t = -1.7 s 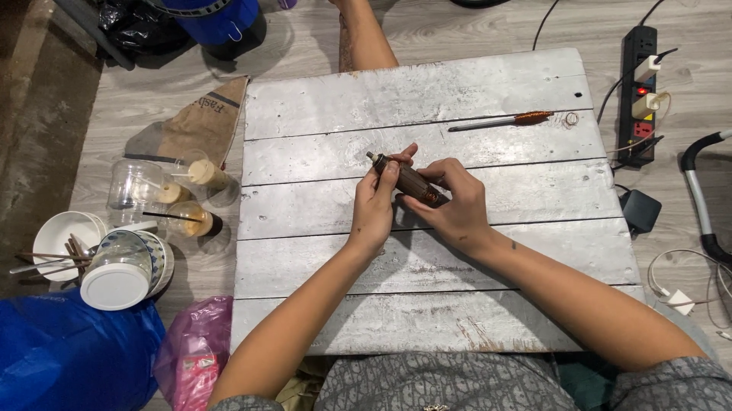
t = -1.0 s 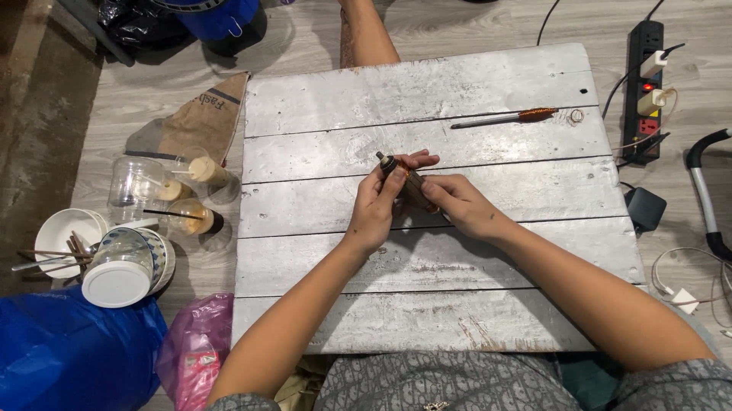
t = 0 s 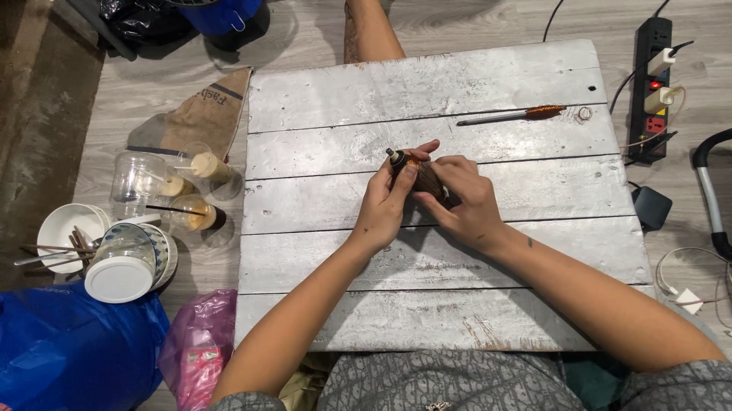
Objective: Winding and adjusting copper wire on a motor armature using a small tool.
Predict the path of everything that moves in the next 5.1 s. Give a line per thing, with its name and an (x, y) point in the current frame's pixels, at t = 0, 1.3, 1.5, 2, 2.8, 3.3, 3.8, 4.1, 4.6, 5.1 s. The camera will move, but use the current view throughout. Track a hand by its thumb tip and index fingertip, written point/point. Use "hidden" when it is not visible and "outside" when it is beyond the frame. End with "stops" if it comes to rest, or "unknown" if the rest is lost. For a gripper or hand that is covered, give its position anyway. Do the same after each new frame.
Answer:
left hand: (414, 165)/(431, 161) (428, 171)/(437, 159) (430, 173)/(435, 158) (423, 168)/(431, 154) (421, 164)/(428, 155) (421, 165)/(427, 148) (422, 167)/(430, 152) (423, 167)/(427, 152) (429, 167)/(427, 146) (414, 163)/(423, 152)
right hand: (415, 191)/(420, 171) (420, 189)/(428, 154) (418, 188)/(428, 151) (427, 184)/(414, 168) (418, 186)/(425, 157) (422, 185)/(420, 155) (423, 187)/(421, 166) (420, 184)/(425, 155) (420, 183)/(427, 148) (415, 189)/(420, 160)

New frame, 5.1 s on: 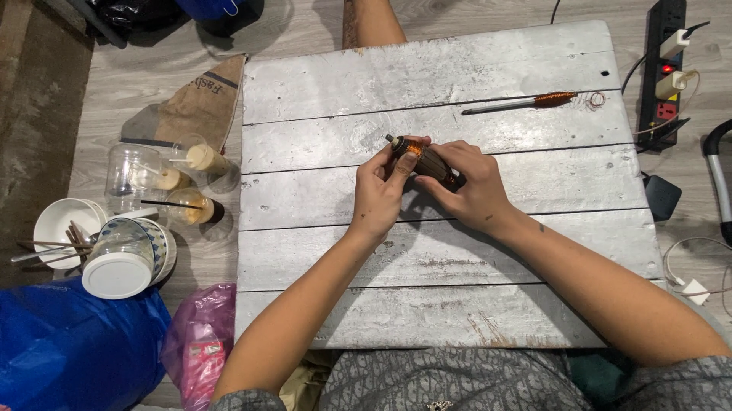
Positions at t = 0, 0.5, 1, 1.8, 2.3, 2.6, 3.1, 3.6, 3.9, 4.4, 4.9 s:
copper-wound motor armature: (429, 162) (431, 163) (434, 162) (438, 160) (435, 164) (428, 166) (425, 171) (418, 170) (417, 170) (410, 167) (388, 153)
left hand: (417, 152)/(426, 140) (421, 153)/(429, 143) (411, 165)/(401, 112) (301, 136)/(304, 84) (413, 160)/(409, 146) (437, 168)/(429, 148) (428, 175)/(433, 161) (430, 175)/(416, 151) (429, 176)/(414, 151) (420, 171)/(409, 153) (396, 157)/(398, 147)
right hand: (418, 179)/(423, 148) (420, 177)/(425, 148) (421, 177)/(427, 145) (425, 177)/(428, 146) (436, 163)/(419, 166) (443, 169)/(408, 170) (439, 176)/(411, 195) (449, 157)/(448, 145) (446, 161)/(449, 160) (449, 174)/(452, 177) (454, 174)/(445, 171)

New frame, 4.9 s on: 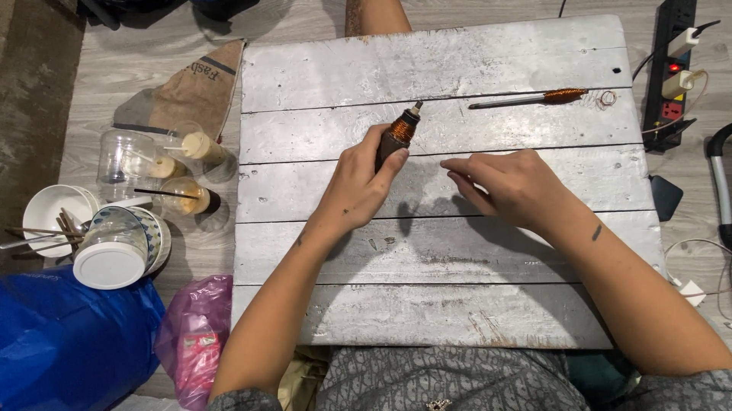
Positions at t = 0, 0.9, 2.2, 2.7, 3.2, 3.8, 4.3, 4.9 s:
copper-wound motor armature: (391, 145) (425, 222) (421, 220) (412, 176) (412, 168) (414, 198) (420, 223) (409, 175)
left hand: (400, 150)/(401, 139) (431, 232)/(429, 233) (429, 226)/(432, 229) (419, 185)/(419, 189) (419, 169)/(429, 180) (419, 197)/(434, 210) (430, 228)/(415, 241) (417, 177)/(416, 193)
right hand: (458, 169)/(449, 165) (453, 173)/(452, 173) (450, 178)/(453, 179) (444, 177)/(449, 178) (448, 167)/(447, 165) (450, 187)/(453, 192) (446, 178)/(444, 178) (445, 177)/(440, 177)

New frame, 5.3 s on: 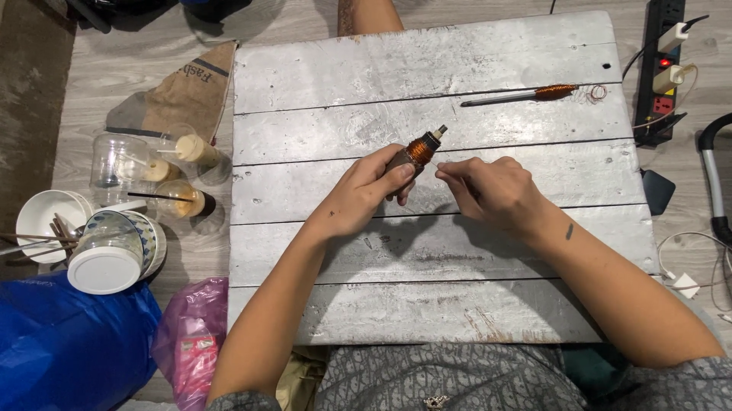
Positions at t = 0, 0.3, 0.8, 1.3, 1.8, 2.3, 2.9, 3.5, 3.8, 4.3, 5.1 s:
copper-wound motor armature: (405, 166) (405, 164) (408, 191) (416, 215) (408, 173) (412, 168) (410, 183) (424, 216) (418, 196) (412, 170) (418, 174)
left hand: (412, 165)/(420, 178) (409, 166)/(423, 175) (415, 191)/(434, 198) (425, 222)/(408, 238) (413, 179)/(414, 187) (416, 168)/(433, 168) (419, 184)/(442, 180) (433, 222)/(432, 231) (423, 202)/(426, 207) (421, 173)/(427, 169) (427, 168)/(435, 184)
right hand: (443, 169)/(440, 165) (447, 165)/(445, 163) (447, 175)/(447, 179) (444, 176)/(445, 183) (442, 171)/(444, 174) (446, 161)/(447, 160) (454, 169)/(455, 173) (451, 177)/(448, 181) (446, 182)/(444, 182) (445, 168)/(447, 164) (446, 177)/(447, 182)

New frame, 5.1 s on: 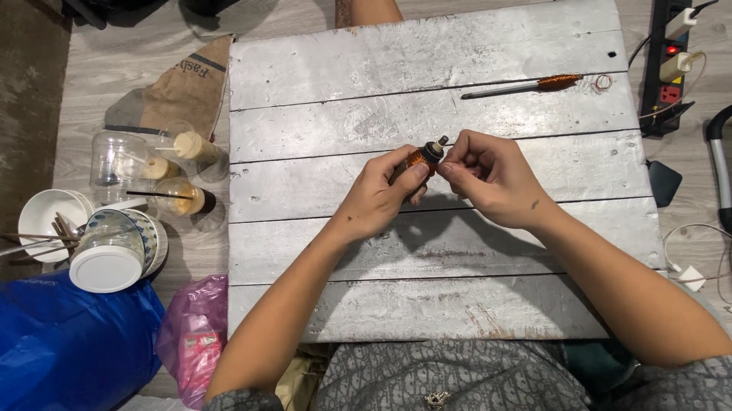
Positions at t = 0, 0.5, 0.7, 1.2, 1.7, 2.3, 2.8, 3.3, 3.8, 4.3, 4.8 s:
copper-wound motor armature: (415, 170) (407, 177) (408, 181) (405, 193) (418, 193) (427, 196) (420, 178) (419, 177) stops
left hand: (424, 163)/(433, 180) (419, 171)/(423, 176) (418, 165)/(424, 179) (422, 211)/(424, 181) (412, 159)/(447, 172) (428, 178)/(453, 181) (429, 179)/(441, 164) (435, 174)/(435, 152) (441, 173)/(436, 149) (431, 164)/(433, 148) (428, 163)/(435, 149)
right hand: (444, 171)/(446, 177) (443, 166)/(442, 167) (442, 169)/(442, 168) (439, 181)/(442, 183) (453, 163)/(453, 167) (459, 148)/(456, 153) (461, 152)/(457, 132) (453, 162)/(465, 155) (452, 159)/(456, 145) (449, 164)/(450, 153) (446, 173)/(444, 164)

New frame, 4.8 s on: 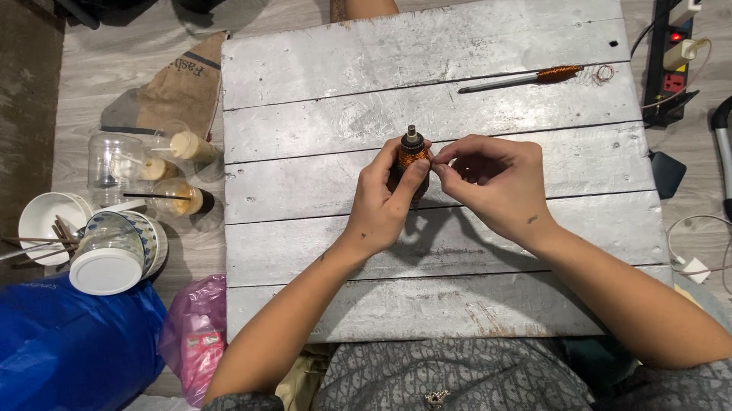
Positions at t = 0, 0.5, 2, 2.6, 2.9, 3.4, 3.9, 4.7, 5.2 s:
copper-wound motor armature: (413, 170) (415, 171) (420, 174) (419, 184) (428, 195) (427, 195) (426, 197) (425, 191) (425, 186)
left hand: (424, 161)/(431, 146) (426, 164)/(432, 150) (430, 166)/(442, 155) (429, 166)/(446, 167) (436, 173)/(452, 186) (432, 168)/(447, 186) (431, 167)/(448, 187) (431, 164)/(446, 181) (421, 156)/(444, 161)
right hand: (442, 170)/(441, 161) (443, 169)/(440, 162) (445, 155)/(450, 143) (440, 156)/(447, 140) (450, 149)/(450, 145) (452, 152)/(450, 156) (451, 155)/(446, 157) (464, 137)/(458, 143) (469, 130)/(465, 121)

